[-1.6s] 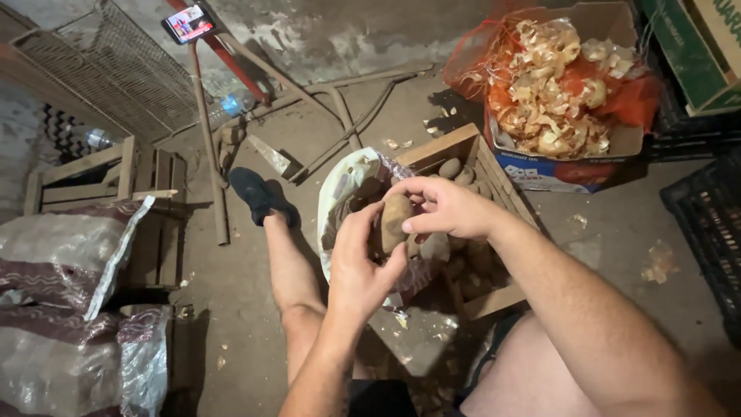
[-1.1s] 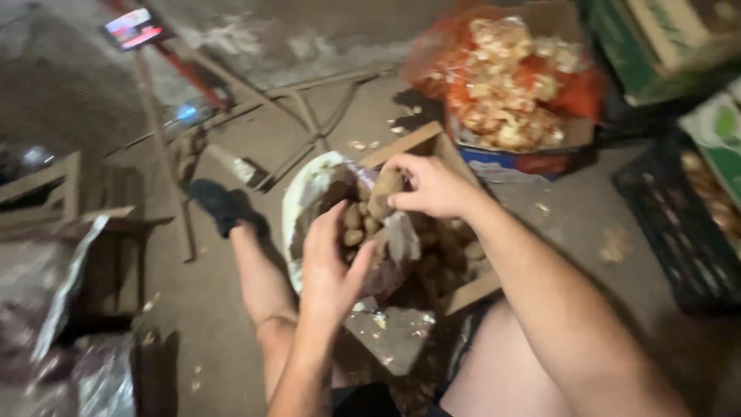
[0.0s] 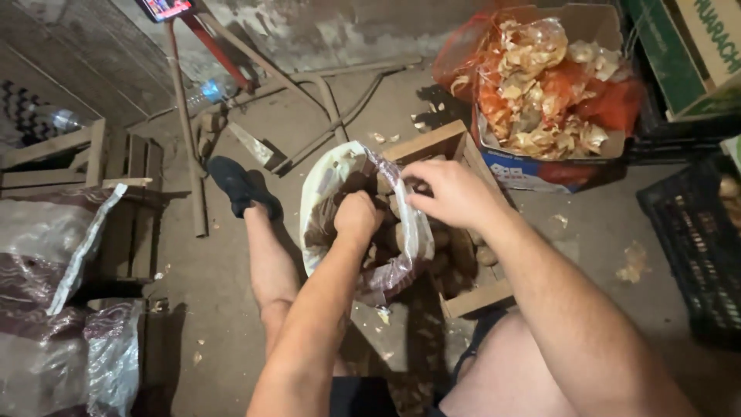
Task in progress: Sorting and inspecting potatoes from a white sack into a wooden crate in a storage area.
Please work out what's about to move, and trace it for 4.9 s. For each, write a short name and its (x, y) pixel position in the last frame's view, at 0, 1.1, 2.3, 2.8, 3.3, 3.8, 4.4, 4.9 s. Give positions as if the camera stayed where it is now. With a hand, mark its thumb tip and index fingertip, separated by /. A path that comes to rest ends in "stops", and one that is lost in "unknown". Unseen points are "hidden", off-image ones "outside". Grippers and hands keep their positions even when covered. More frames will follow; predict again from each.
potato with yellow patch: hidden (360, 232) (393, 212) (372, 216) (450, 181) hidden hidden hidden
left hand: (379, 210)/(363, 207) (353, 250)/(352, 222) (368, 227)/(393, 225) (348, 219)/(376, 229) (375, 212)/(369, 201) (379, 230)/(370, 214) (358, 229)/(374, 218) (369, 241)/(367, 220)
right hand: (410, 197)/(402, 174) (366, 248)/(353, 216) (384, 237)/(378, 212) (381, 243)/(357, 204) (449, 198)/(440, 177) (414, 211)/(405, 184) (379, 254)/(355, 214) (383, 248)/(360, 211)

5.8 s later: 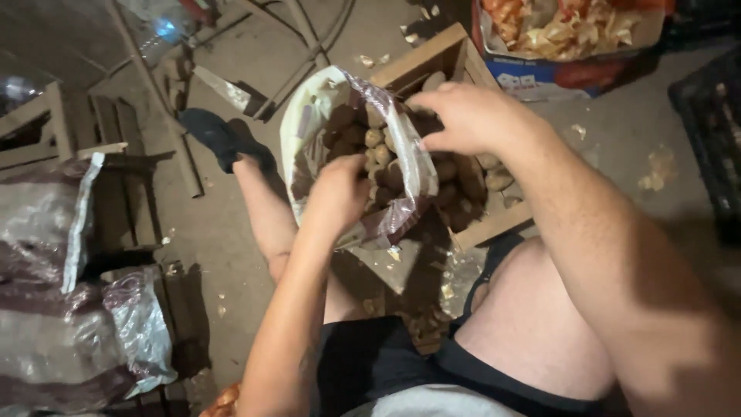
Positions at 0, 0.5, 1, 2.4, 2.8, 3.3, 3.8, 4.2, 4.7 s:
long potato with yellow tip: hidden hidden (353, 129) (373, 165) (439, 157) hidden hidden hidden hidden
left hand: (365, 179)/(363, 158) (347, 116)/(340, 125) (348, 139)/(331, 138) (319, 189)/(324, 162) (374, 137)/(371, 121) (377, 118)/(365, 106) (335, 176)/(347, 170) (347, 202)/(324, 178) (325, 205)/(303, 174)
right hand: (423, 148)/(412, 105) (410, 158)/(405, 115) (406, 154)/(395, 110) (381, 179)/(360, 139) (430, 146)/(430, 125) (419, 156)/(419, 125) (384, 202)/(349, 148) (366, 202)/(342, 158) (366, 188)/(350, 147)

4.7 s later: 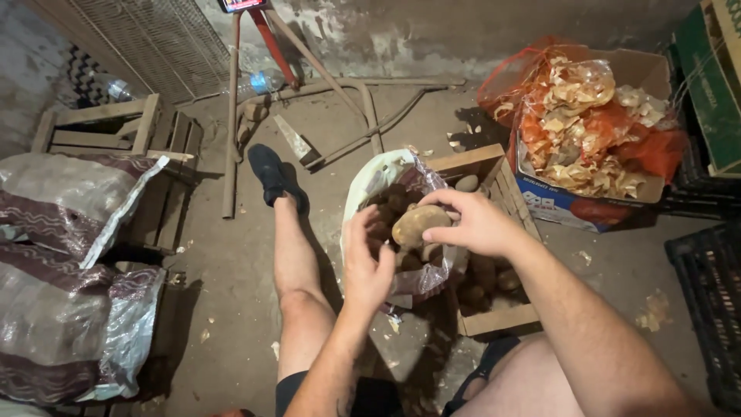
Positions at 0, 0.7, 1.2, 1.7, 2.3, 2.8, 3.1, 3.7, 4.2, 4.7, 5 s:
large oval brown potato: (420, 225) (425, 222) (424, 230) (483, 185) (482, 196) (490, 213) hidden hidden hidden hidden hidden
plump brown potato: hidden hidden hidden hidden hidden hidden hidden hidden (396, 183) (412, 182) (411, 174)
white and purple potato sack: (402, 227) (402, 227) (402, 227) (402, 227) (402, 227) (388, 217) (393, 226) (403, 229) stops
left hand: (383, 243)/(377, 213) (420, 248)/(404, 216) (399, 239)/(421, 241) (435, 330)/(442, 318) (359, 135)/(368, 129) (360, 168)/(366, 157) (376, 162)/(382, 158) (396, 219)/(398, 211) (386, 197)/(396, 147) (409, 195)/(414, 159) (400, 178)/(409, 156)
right hand: (424, 238)/(417, 204) (425, 215)/(422, 204) (433, 233)/(424, 197) (473, 193)/(483, 171) (473, 199)/(485, 178) (487, 220)/(500, 205) (420, 184)/(417, 180) (424, 215)/(423, 199) (416, 163)/(412, 165) (431, 163)/(428, 167) (413, 193)/(417, 157)

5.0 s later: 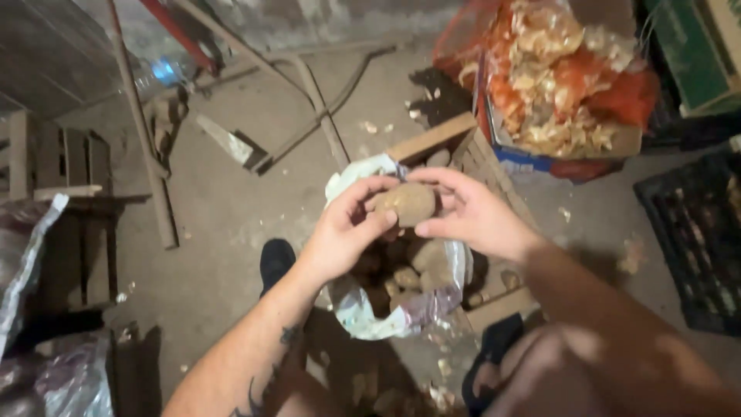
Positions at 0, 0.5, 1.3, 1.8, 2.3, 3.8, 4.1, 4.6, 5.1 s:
plump brown potato: (406, 204) (419, 215) (422, 230) (417, 221) (399, 221) (487, 210) hidden hidden hidden
left hand: (394, 215)/(398, 179) (398, 222)/(401, 214) (415, 256)/(410, 209) (415, 253)/(414, 198) (393, 225)/(391, 204) (384, 241)/(389, 207) (387, 239)/(392, 217) (387, 279)/(399, 256) (378, 258)/(402, 224)
right hand: (415, 231)/(408, 178) (418, 242)/(413, 187) (428, 250)/(411, 198) (416, 241)/(403, 191) (417, 248)/(403, 188) (485, 228)/(477, 196) (444, 204)/(437, 188) (415, 264)/(412, 240) (396, 244)/(393, 196)

